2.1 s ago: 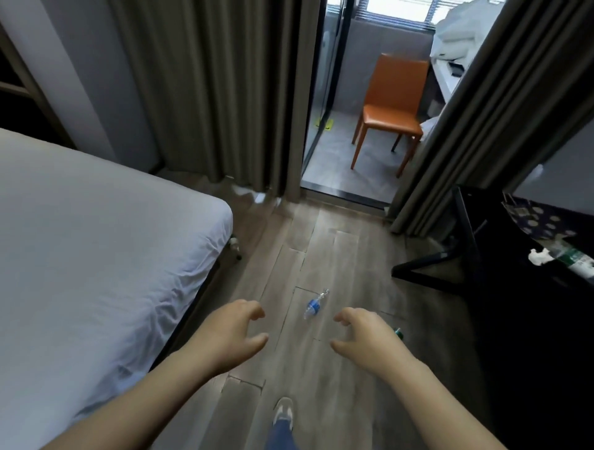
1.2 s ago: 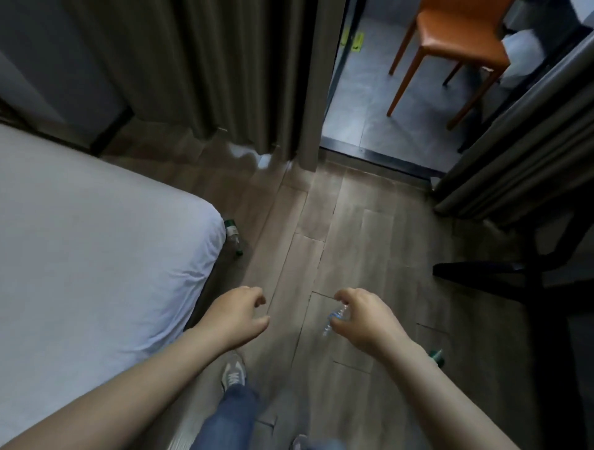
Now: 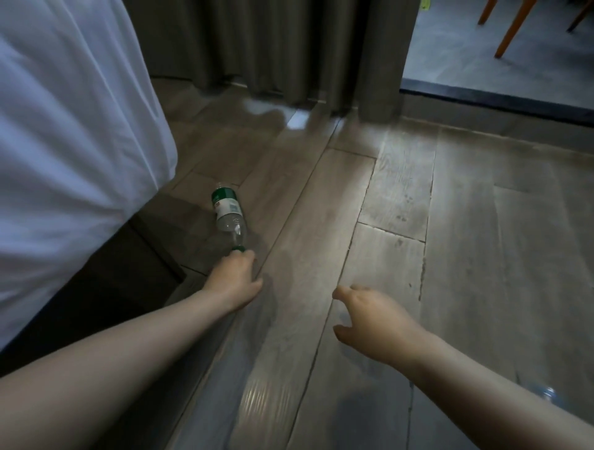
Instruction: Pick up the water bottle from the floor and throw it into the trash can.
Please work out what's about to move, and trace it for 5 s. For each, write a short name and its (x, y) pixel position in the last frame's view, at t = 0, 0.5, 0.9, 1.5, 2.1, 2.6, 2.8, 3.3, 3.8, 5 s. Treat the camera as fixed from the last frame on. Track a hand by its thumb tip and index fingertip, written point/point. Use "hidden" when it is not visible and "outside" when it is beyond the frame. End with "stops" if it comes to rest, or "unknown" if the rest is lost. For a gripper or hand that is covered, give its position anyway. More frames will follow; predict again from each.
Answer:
green-label water bottle: (229, 215) (227, 217) (235, 236) (359, 313) (383, 317) (384, 325) (388, 328) outside hidden hidden
blue-label water bottle: (546, 397) (546, 397) (546, 397) (546, 397) outside outside (514, 439) outside hidden hidden
left hand: (264, 276)/(252, 262) (257, 269)/(247, 253) (268, 293)/(264, 273) (337, 386)/(334, 369) (398, 348)/(390, 296) (390, 356)/(378, 306) (400, 360)/(384, 314) outside/(586, 411) unknown
right hand: (333, 323)/(336, 298) (328, 324)/(326, 295) (348, 332)/(347, 305) (451, 425)/(449, 380) outside/(556, 419) (486, 447)/(544, 418) (485, 439)/(524, 418) outside unknown

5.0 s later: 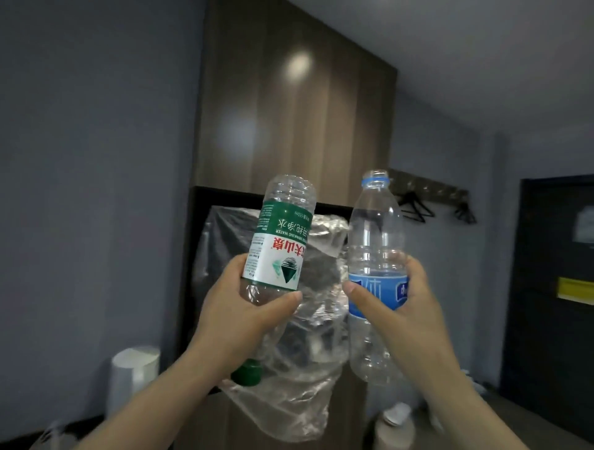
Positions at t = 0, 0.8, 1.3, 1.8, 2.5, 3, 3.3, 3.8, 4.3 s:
green-label water bottle: (274, 271) (456, 272) (474, 285) (514, 282) (513, 273) (495, 274) (477, 280) (451, 304) (442, 349)
blue-label water bottle: (377, 280) (523, 283) (531, 288) (574, 287) (555, 276) (534, 276) (515, 280) (482, 300) (471, 343)
left hand: (299, 299)/(273, 262) (467, 280)/(457, 262) (485, 286)/(474, 274) (529, 283)/(518, 272) (523, 273)/(515, 265) (509, 274)/(503, 267) (495, 277)/(487, 272) (465, 293)/(457, 291) (453, 333)/(444, 332)
right hand: (348, 288)/(383, 252) (499, 279)/(527, 263) (510, 283)/(538, 273) (557, 281)/(579, 275) (542, 273)/(557, 268) (526, 274)/(535, 268) (509, 277)/(514, 272) (476, 294)/(480, 292) (469, 333)/(470, 336)

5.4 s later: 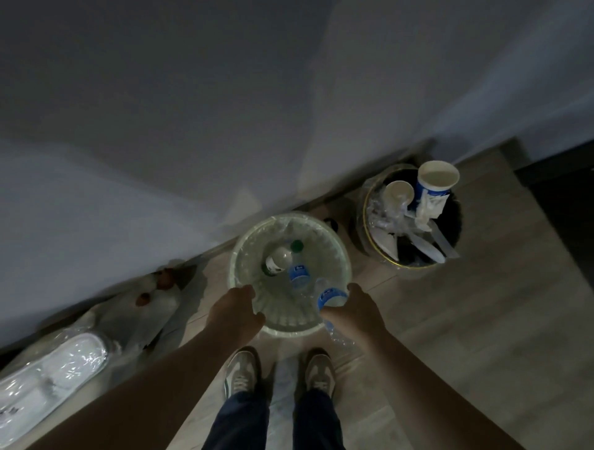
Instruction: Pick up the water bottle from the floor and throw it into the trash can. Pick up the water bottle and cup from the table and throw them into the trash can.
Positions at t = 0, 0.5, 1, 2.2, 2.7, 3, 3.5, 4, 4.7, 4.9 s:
blue-label water bottle: (332, 302) (299, 276) (299, 276) hidden hidden hidden hidden hidden hidden hidden
left hand: (262, 309)/(255, 289) (245, 307)/(240, 290) (199, 393)/(197, 333) unknown
right hand: (321, 312)/(340, 293) (318, 300)/(330, 279) (349, 381)/(349, 320) unknown

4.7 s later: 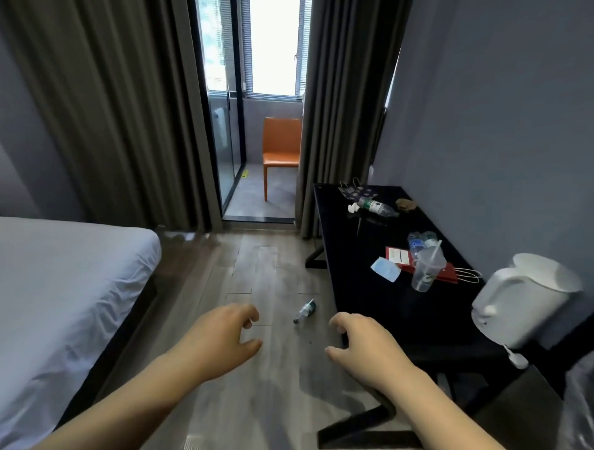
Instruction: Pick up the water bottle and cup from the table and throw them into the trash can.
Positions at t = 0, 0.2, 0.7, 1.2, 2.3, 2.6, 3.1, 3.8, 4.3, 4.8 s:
green-label water bottle: (305, 311) (305, 311) (305, 311) (305, 311) (305, 311) (305, 311) (304, 310) (295, 237) (324, 174) (380, 178)
left hand: (266, 336)/(264, 312) (260, 293)/(260, 279) (236, 233)/(239, 227) (260, 213)/(261, 210) (270, 283)/(269, 282) (272, 297)/(272, 296) (273, 301)/(273, 301) (272, 234)/(272, 233) (297, 173)/(299, 171) (348, 176)/(353, 173)
right hand: (325, 345)/(325, 319) (308, 304)/(312, 290) (274, 247)/(282, 241) (287, 228)/(292, 228) (292, 293)/(300, 296) (293, 305)/(305, 305) (295, 309)/(306, 311) (288, 237)/(298, 238) (313, 175)/(326, 175) (363, 179)/(378, 174)

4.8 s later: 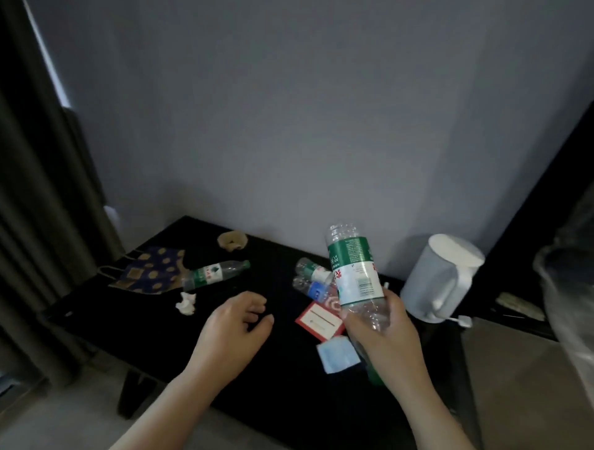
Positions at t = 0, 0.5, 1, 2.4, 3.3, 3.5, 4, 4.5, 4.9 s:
green-label water bottle: (360, 289) (500, 320) (490, 307) outside hidden hidden hidden hidden hidden
clear plastic cup with straw: (373, 320) (373, 320) (374, 316) (486, 319) hidden hidden hidden hidden hidden
left hand: (271, 318)/(268, 302) (386, 329)/(384, 314) (397, 311)/(391, 292) (513, 290)/(515, 261) unknown
right hand: (342, 316)/(363, 289) (485, 337)/(511, 321) (474, 321)/(500, 307) outside unknown

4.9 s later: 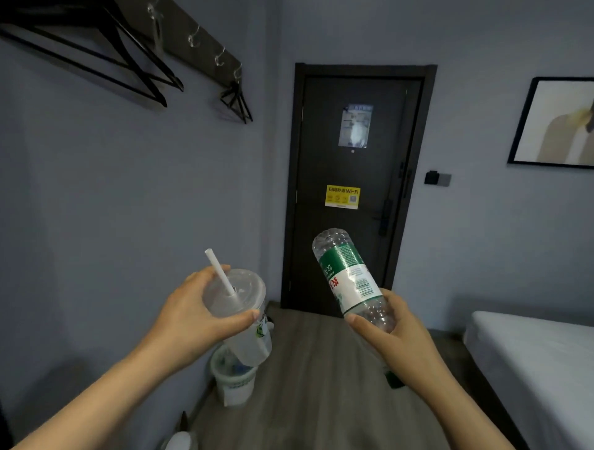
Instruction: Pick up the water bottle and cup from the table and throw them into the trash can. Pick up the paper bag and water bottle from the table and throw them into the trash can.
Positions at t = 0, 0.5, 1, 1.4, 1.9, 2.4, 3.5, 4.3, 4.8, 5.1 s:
green-label water bottle: (356, 291) (341, 240) (337, 217) (298, 227) (262, 260) (257, 301) (241, 341) (241, 341) (241, 341) hidden
clear plastic cup with straw: (240, 314) (281, 247) (298, 228) (263, 237) (234, 264) (231, 310) (232, 354) (232, 354) hidden hidden
left hand: (259, 316)/(234, 265) (289, 244)/(278, 222) (305, 228)/(292, 213) (270, 236)/(257, 224) (241, 262)/(229, 262) (239, 309)/(222, 310) (237, 350)/(229, 354) (231, 319)/(225, 320) (234, 259)/(230, 256) (237, 205)/(234, 201)
right hand: (349, 317)/(366, 291) (338, 255)/(352, 242) (335, 227)/(340, 220) (298, 233)/(301, 229) (262, 264)/(267, 263) (258, 304)/(263, 303) (252, 339)/(253, 338) (250, 311)/(249, 310) (247, 255)/(245, 252) (248, 206)/(245, 200)

